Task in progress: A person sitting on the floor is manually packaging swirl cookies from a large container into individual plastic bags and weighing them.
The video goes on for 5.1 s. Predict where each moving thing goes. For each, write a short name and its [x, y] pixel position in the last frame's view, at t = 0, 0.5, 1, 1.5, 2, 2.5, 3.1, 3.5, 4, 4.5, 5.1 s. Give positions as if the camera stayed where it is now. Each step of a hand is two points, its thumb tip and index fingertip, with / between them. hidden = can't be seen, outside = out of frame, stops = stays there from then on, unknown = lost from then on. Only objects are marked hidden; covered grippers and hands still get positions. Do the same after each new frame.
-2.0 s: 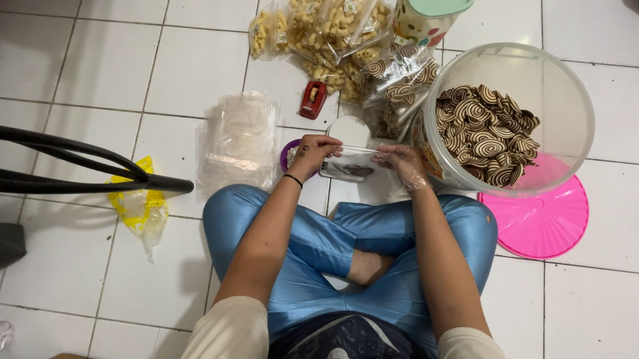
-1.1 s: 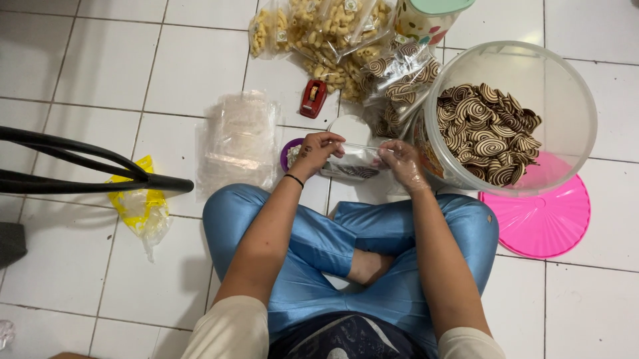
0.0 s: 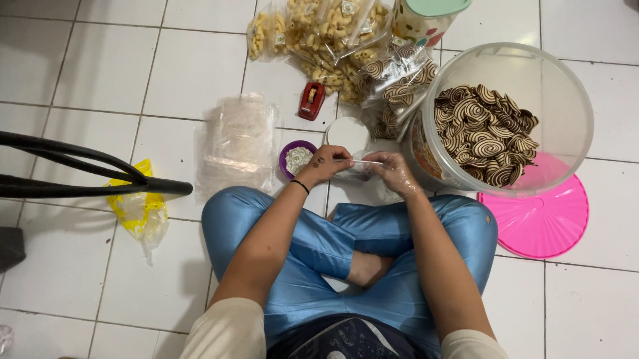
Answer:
left hand: [352, 165]/[353, 161] [351, 164]/[353, 162] [346, 153]/[353, 147] [344, 155]/[348, 145] [345, 158]/[347, 152] [344, 156]/[347, 147] [340, 153]/[348, 146] [344, 153]/[346, 141] [346, 154]/[349, 152] stops
right hand: [365, 167]/[365, 160] [365, 164]/[366, 159] [374, 159]/[374, 151] [374, 159]/[373, 146] [374, 155]/[374, 151] [374, 155]/[372, 152] [377, 157]/[370, 150] [372, 158]/[373, 148] [374, 157]/[372, 150] [376, 160]/[370, 149] [378, 161]/[371, 150]

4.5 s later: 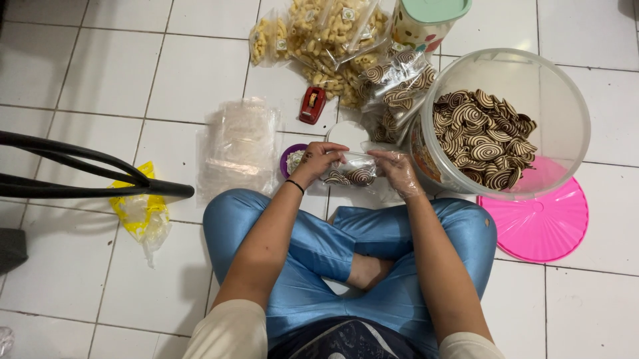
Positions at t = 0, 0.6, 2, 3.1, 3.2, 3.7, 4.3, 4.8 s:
left hand: [340, 155]/[347, 149] [341, 157]/[346, 152] [343, 154]/[345, 150] [340, 155]/[341, 149] [340, 153]/[341, 149] [339, 153]/[339, 144] [333, 144]/[331, 138] [344, 156]/[346, 152]

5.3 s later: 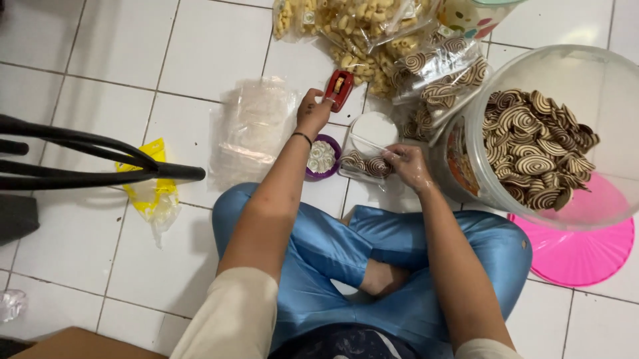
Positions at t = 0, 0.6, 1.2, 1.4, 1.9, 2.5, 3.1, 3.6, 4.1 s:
left hand: [330, 100]/[324, 96] [335, 97]/[337, 101] [330, 111]/[331, 112] [326, 112]/[327, 115] [360, 121]/[356, 92] [370, 154]/[366, 124] [370, 150]/[358, 128] [372, 153]/[376, 150] [374, 159]/[375, 159]
right hand: [384, 151]/[383, 149] [378, 156]/[376, 154] [376, 157]/[375, 155] [377, 156]/[375, 155] [381, 156]/[379, 152] [382, 159]/[380, 151] [381, 159]/[380, 152] [382, 159]/[382, 154] [383, 166]/[381, 160]

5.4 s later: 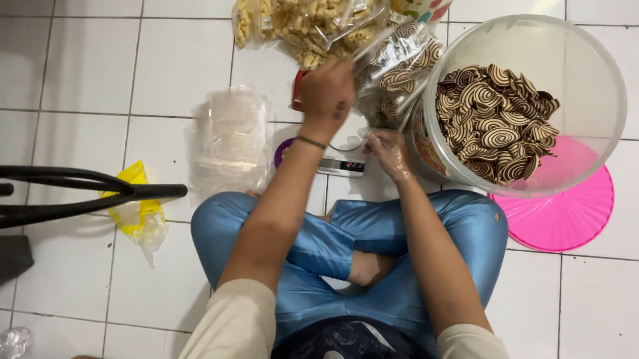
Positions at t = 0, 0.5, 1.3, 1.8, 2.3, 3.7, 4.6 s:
clear bag of swirl cookies: [365, 62] [411, 50] stops
empty clear plastic bag: hidden hidden hidden [235, 128] [229, 128] [232, 160] [249, 153]
left hand: [346, 65]/[354, 68] [415, 89]/[418, 74] [331, 215]/[325, 215] [249, 179]/[257, 161] [203, 105]/[195, 104] [219, 146]/[223, 149] [219, 140]/[212, 147]
right hand: [369, 138]/[368, 138] [370, 145]/[370, 141] [325, 152]/[322, 143] [257, 157]/[252, 137] [252, 144]/[251, 142] [235, 160]/[234, 151] [237, 133]/[238, 131]

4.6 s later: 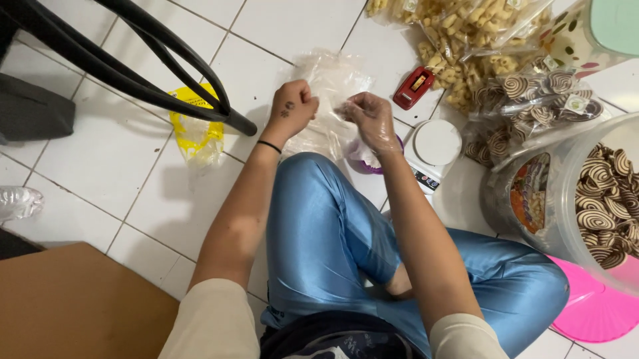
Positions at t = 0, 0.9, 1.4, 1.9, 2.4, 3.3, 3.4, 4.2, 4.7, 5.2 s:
empty clear plastic bag: [344, 130] [461, 166] [462, 171] [461, 168] [455, 159] [437, 161] [439, 159] [439, 167] [439, 174] [440, 182]
left hand: [318, 104]/[309, 108] [375, 110]/[363, 88] [350, 136]/[357, 127] [336, 124]/[335, 121] [442, 145]/[415, 149] [441, 162]/[432, 167] [439, 158]/[431, 166] [446, 160]/[437, 173] [449, 169]/[436, 180] [450, 182]/[437, 186]
right hand: [346, 105]/[346, 103] [476, 156]/[478, 153] [467, 157]/[471, 153] [468, 159]/[471, 154] [464, 160]/[466, 153] [441, 161]/[440, 155] [445, 163]/[447, 156] [455, 184]/[455, 170] [452, 170]/[440, 174] [446, 172]/[455, 159]

